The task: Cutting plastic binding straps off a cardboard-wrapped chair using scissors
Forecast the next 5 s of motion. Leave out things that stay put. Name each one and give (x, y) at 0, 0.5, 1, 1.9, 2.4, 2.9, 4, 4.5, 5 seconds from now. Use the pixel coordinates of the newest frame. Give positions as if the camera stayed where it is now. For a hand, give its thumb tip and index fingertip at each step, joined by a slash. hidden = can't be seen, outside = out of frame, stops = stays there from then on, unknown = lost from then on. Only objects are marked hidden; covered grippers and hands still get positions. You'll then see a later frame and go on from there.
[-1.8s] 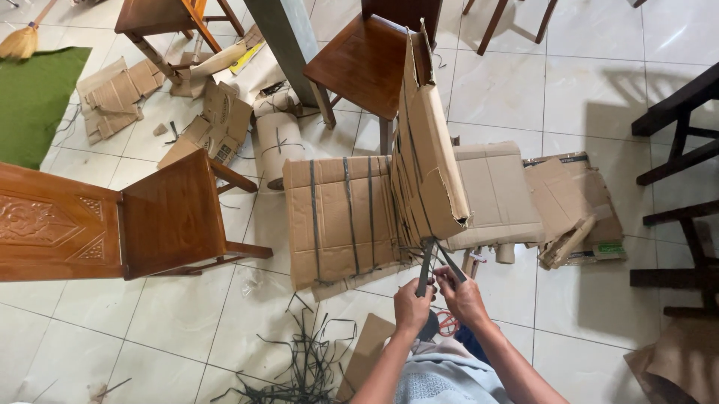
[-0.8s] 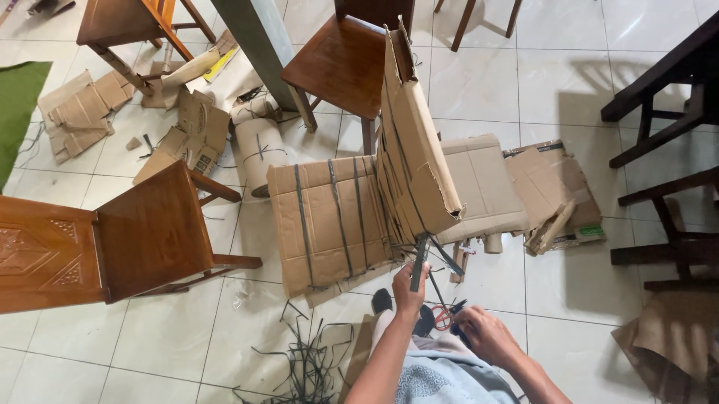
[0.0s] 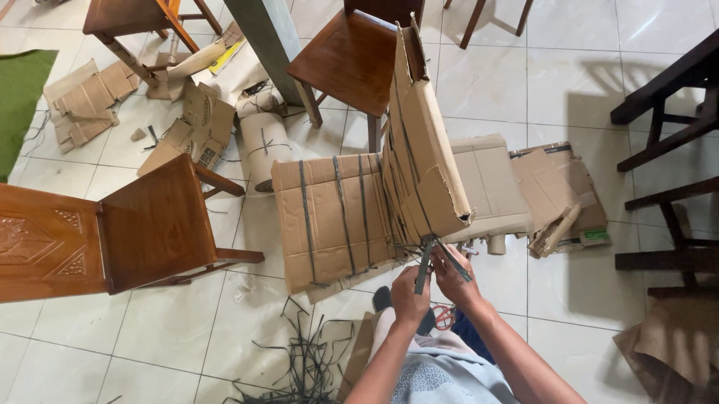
thin dark plastic strap: (431, 267) (424, 257) (427, 258) (418, 259) (414, 249) (417, 246) (427, 247) (423, 246) (426, 251)
left hand: (428, 271)/(430, 277) (402, 250)/(421, 256) (416, 246)/(426, 251) (410, 260)/(410, 268) (399, 238)/(402, 246) (394, 233)/(395, 241) (392, 222)/(395, 230) (403, 230)/(409, 238) (427, 260)/(422, 257)
right hand: (434, 256)/(430, 256) (428, 258)/(427, 257) (427, 255)/(428, 260) (426, 264)/(426, 261) (433, 251)/(433, 248) (444, 248)/(442, 246) (445, 258)/(440, 252) (434, 252)/(434, 242) (428, 254)/(426, 250)

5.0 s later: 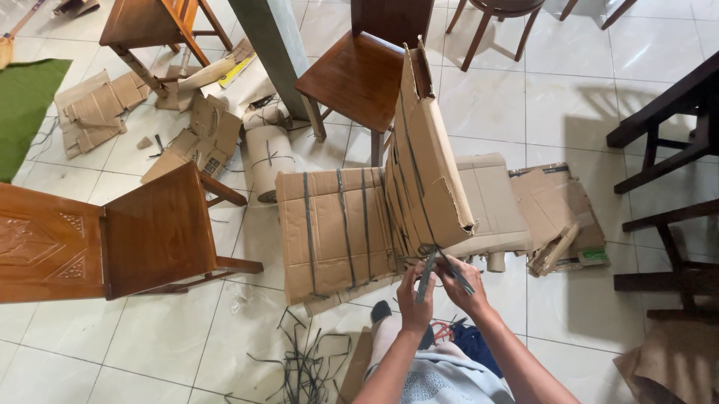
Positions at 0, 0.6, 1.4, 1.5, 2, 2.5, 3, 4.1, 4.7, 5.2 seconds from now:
left hand: (434, 275)/(428, 273) (430, 277)/(428, 272) (426, 258)/(426, 255) (424, 260)/(425, 254) (424, 265)/(425, 252) (425, 264)/(422, 248) (426, 260)/(422, 259) (421, 263)/(423, 268) (397, 252)/(404, 255) (396, 247)/(396, 250)

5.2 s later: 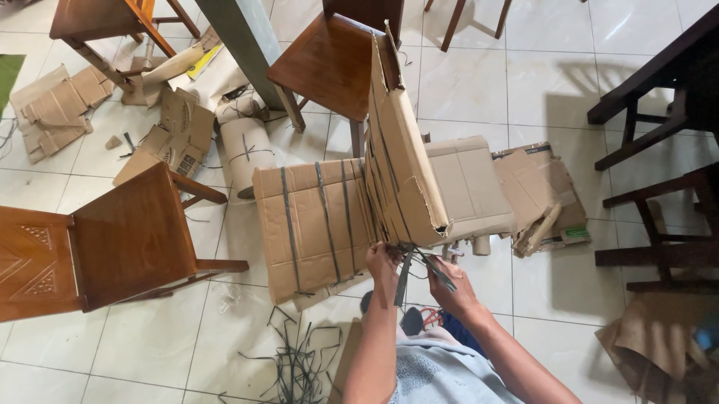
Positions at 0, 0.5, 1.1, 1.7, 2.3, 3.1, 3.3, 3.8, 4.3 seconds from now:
left hand: (380, 240)/(380, 243) (390, 231)/(392, 234) (379, 232)/(378, 229) (410, 251)/(407, 245) (410, 244)/(409, 239) stops
right hand: (428, 266)/(425, 266) (431, 272)/(423, 266) (458, 257)/(447, 250) (414, 267)/(410, 260) (422, 268)/(419, 261) (423, 274)/(419, 272) stops

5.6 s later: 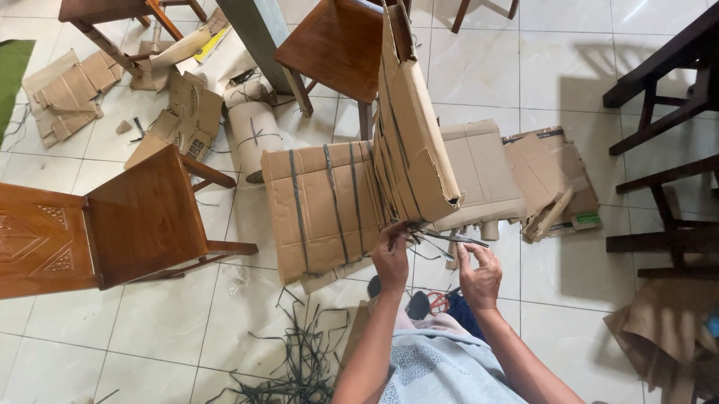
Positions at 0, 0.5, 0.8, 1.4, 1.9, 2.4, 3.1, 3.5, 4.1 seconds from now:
cardboard-wrapped chair: (379, 180) (379, 180) (369, 184) (352, 182) (350, 181) (363, 176) (379, 184) (386, 189) (373, 195)
thin dark plastic strap: (431, 255) (419, 255) (413, 260) (370, 278) hidden hidden hidden hidden hidden
left hand: (402, 232)/(403, 225) (394, 240)/(397, 229) (393, 257)/(397, 249) (352, 282)/(358, 277) (336, 257)/(336, 244) (415, 262)/(379, 196) (434, 248)/(408, 197) (441, 253)/(402, 206) (317, 260)/(320, 251)
right hand: (460, 248)/(460, 249) (439, 254)/(440, 253) (442, 237)/(454, 227) (418, 215)/(425, 220) (405, 224)/(411, 235) (405, 258)/(410, 265) (422, 282)/(425, 270) (435, 284)/(441, 260) (438, 280)/(433, 262)

